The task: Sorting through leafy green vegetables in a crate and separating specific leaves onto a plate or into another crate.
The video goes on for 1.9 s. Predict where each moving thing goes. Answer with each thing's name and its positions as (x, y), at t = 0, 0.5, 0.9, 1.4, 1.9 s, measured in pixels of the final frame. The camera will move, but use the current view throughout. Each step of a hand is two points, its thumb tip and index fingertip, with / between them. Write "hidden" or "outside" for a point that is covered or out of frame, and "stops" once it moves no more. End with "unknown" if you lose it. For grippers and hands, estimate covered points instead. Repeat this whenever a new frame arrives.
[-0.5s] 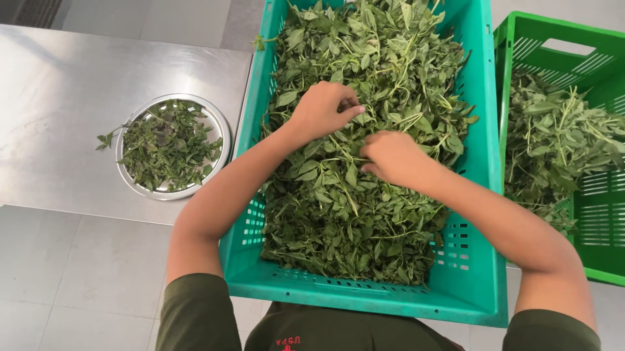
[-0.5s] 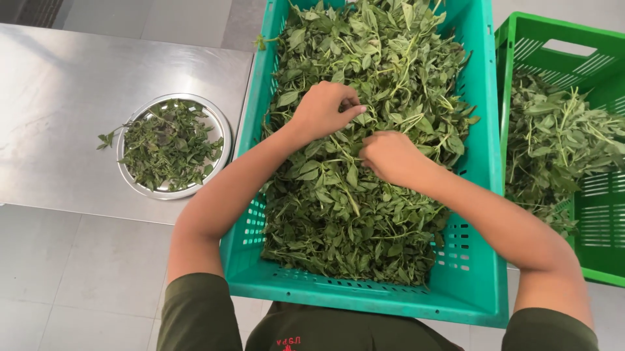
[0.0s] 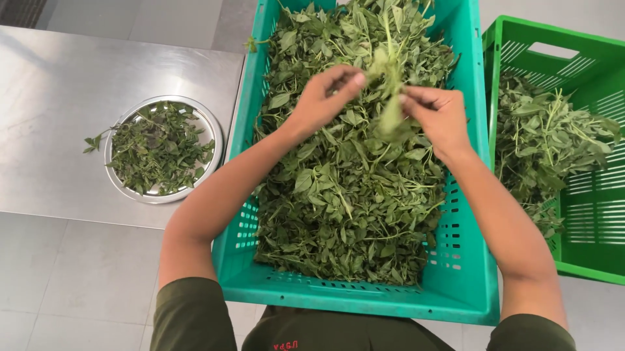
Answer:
bunch of leafy green sprigs: (390, 90) (400, 93) (393, 104) (381, 93) (375, 105)
left hand: (357, 76)/(360, 78) (376, 127)/(381, 96) (353, 80)/(362, 78) (371, 105)/(369, 110) (370, 108)/(365, 115)
right hand: (399, 102)/(396, 91) (404, 95)/(397, 94) (484, 64)/(477, 69) (446, 77)/(466, 64) (389, 122)/(380, 108)

